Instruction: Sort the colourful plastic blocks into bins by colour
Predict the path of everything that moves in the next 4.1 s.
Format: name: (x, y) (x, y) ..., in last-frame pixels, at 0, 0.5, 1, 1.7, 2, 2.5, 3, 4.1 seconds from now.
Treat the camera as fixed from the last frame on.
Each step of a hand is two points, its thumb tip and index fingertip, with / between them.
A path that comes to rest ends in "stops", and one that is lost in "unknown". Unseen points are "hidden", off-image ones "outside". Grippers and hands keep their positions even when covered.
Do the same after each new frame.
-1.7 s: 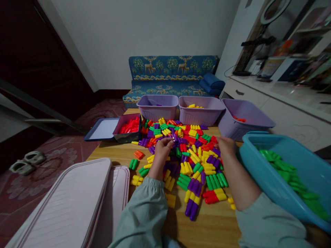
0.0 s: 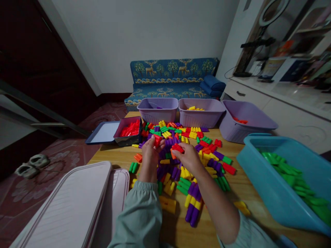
handful of red blocks: (177, 149) (177, 141) (177, 141) (148, 135) (134, 129) hidden hidden hidden
left hand: (156, 135)/(159, 138) (161, 134)/(172, 137) (173, 141)/(171, 137) (146, 134)/(146, 133) (135, 130)/(132, 129) (144, 131)/(141, 126) (169, 159)/(169, 145) (171, 151)/(173, 144)
right hand: (171, 150)/(175, 151) (178, 141)/(178, 139) (183, 140)/(183, 136) (180, 143)/(177, 143) (176, 146)/(173, 146) (180, 144)/(178, 144) (186, 150)/(184, 145) (178, 152)/(176, 143)

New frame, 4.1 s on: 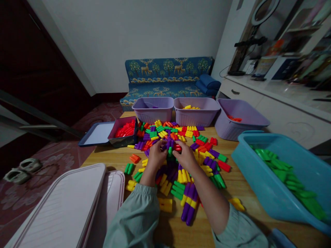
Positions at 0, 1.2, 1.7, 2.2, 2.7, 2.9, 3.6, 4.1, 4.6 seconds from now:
green plastic block: (170, 151) (174, 140) hidden hidden hidden hidden hidden hidden hidden
handful of purple blocks: (167, 145) (181, 140) (185, 141) (165, 144) (170, 146) (171, 146) (169, 148) (170, 148) (170, 144)
left hand: (167, 151)/(168, 143) (171, 142)/(173, 143) (162, 139)/(159, 149) (156, 134)/(168, 139) (166, 151)/(173, 143) (170, 153)/(172, 144) (168, 154)/(172, 147) (167, 153)/(172, 146) (164, 138)/(166, 142)
right hand: (174, 151)/(171, 142) (176, 142)/(179, 140) (182, 141)/(185, 139) (176, 147)/(170, 133) (176, 151)/(173, 140) (178, 150)/(175, 140) (214, 163)/(207, 157) (187, 149)/(185, 143) (178, 143)/(177, 142)

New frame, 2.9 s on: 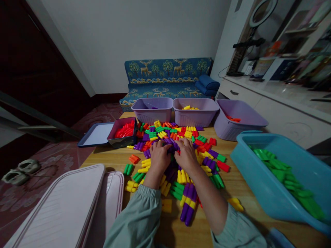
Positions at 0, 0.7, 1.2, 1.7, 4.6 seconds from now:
left hand: (169, 154)/(171, 145) (167, 154)/(171, 148) (166, 153)/(171, 146) (163, 138)/(166, 142) unknown
right hand: (177, 151)/(174, 140) (213, 163)/(206, 157) (186, 149)/(184, 143) (177, 144)/(176, 142) (174, 147)/(175, 146)

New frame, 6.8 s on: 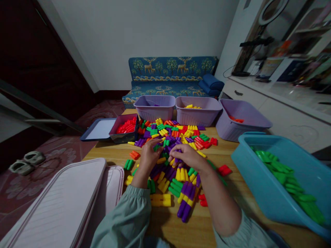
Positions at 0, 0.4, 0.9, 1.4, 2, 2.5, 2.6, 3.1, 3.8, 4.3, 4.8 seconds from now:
handful of purple blocks: (175, 152) (170, 157) (166, 164) (176, 143) (174, 139) (162, 144) (163, 146) (160, 147) (165, 149) (166, 148) (162, 149)
left hand: (162, 147)/(162, 141) (157, 158)/(159, 157) (159, 167)/(163, 161) (163, 158)/(163, 157) (165, 143)/(167, 142) (168, 145)/(163, 142) (169, 146)/(164, 143) (160, 141)/(159, 141) (158, 137)/(170, 141) (164, 138)/(169, 137) (163, 141)/(164, 138)
right hand: (171, 153)/(171, 156) (179, 156)/(174, 155) (171, 170)/(167, 162) (173, 143)/(174, 140) (175, 139)/(177, 135) (174, 140)/(174, 138) (172, 141)/(171, 141) (182, 146)/(180, 139) (186, 132)/(181, 136) (198, 130)/(172, 133) (200, 133)/(176, 134)

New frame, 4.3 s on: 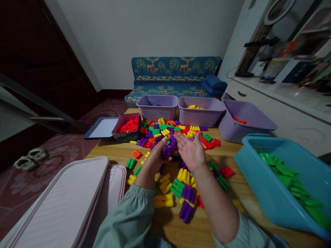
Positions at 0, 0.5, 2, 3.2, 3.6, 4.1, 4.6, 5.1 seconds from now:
handful of yellow blocks: hidden hidden hidden (157, 155) (167, 143) (163, 147) (163, 145) (150, 144)
left hand: (167, 138)/(172, 137) (165, 141)/(166, 137) (166, 98)/(164, 99) (153, 157)/(154, 152) (168, 146)/(164, 144) (161, 140)/(168, 141) (171, 144)/(170, 139) (154, 137)/(156, 141)
right hand: (201, 131)/(175, 133) (203, 133)/(178, 134) (199, 136)/(183, 138) (167, 160)/(163, 158) (174, 145)/(175, 143) (196, 149)/(188, 140) (185, 142)/(182, 141) (169, 147)/(171, 150)

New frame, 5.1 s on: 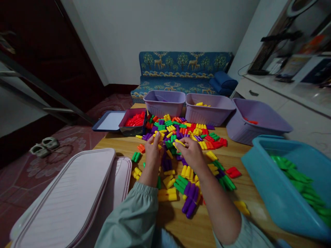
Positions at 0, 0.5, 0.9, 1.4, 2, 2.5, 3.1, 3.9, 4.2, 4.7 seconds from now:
handful of yellow blocks: (157, 139) (166, 138) (176, 140) (184, 141) (197, 135) (211, 97) hidden hidden hidden hidden
left hand: (161, 132)/(162, 137) (155, 130)/(165, 129) (171, 138)/(177, 131) (171, 136)/(176, 131) (173, 151)/(169, 140) (173, 150)/(169, 140) (173, 150)/(170, 140) (167, 148)/(172, 137) (169, 147)/(172, 140) (169, 147)/(171, 143)
right hand: (175, 143)/(177, 146) (179, 138)/(180, 139) (176, 140)/(178, 136) (183, 139)/(187, 136) (200, 133)/(199, 130) (216, 91)/(214, 90) (197, 115)/(198, 113) (179, 151)/(176, 141) (180, 147)/(179, 143) (182, 141)/(182, 139)

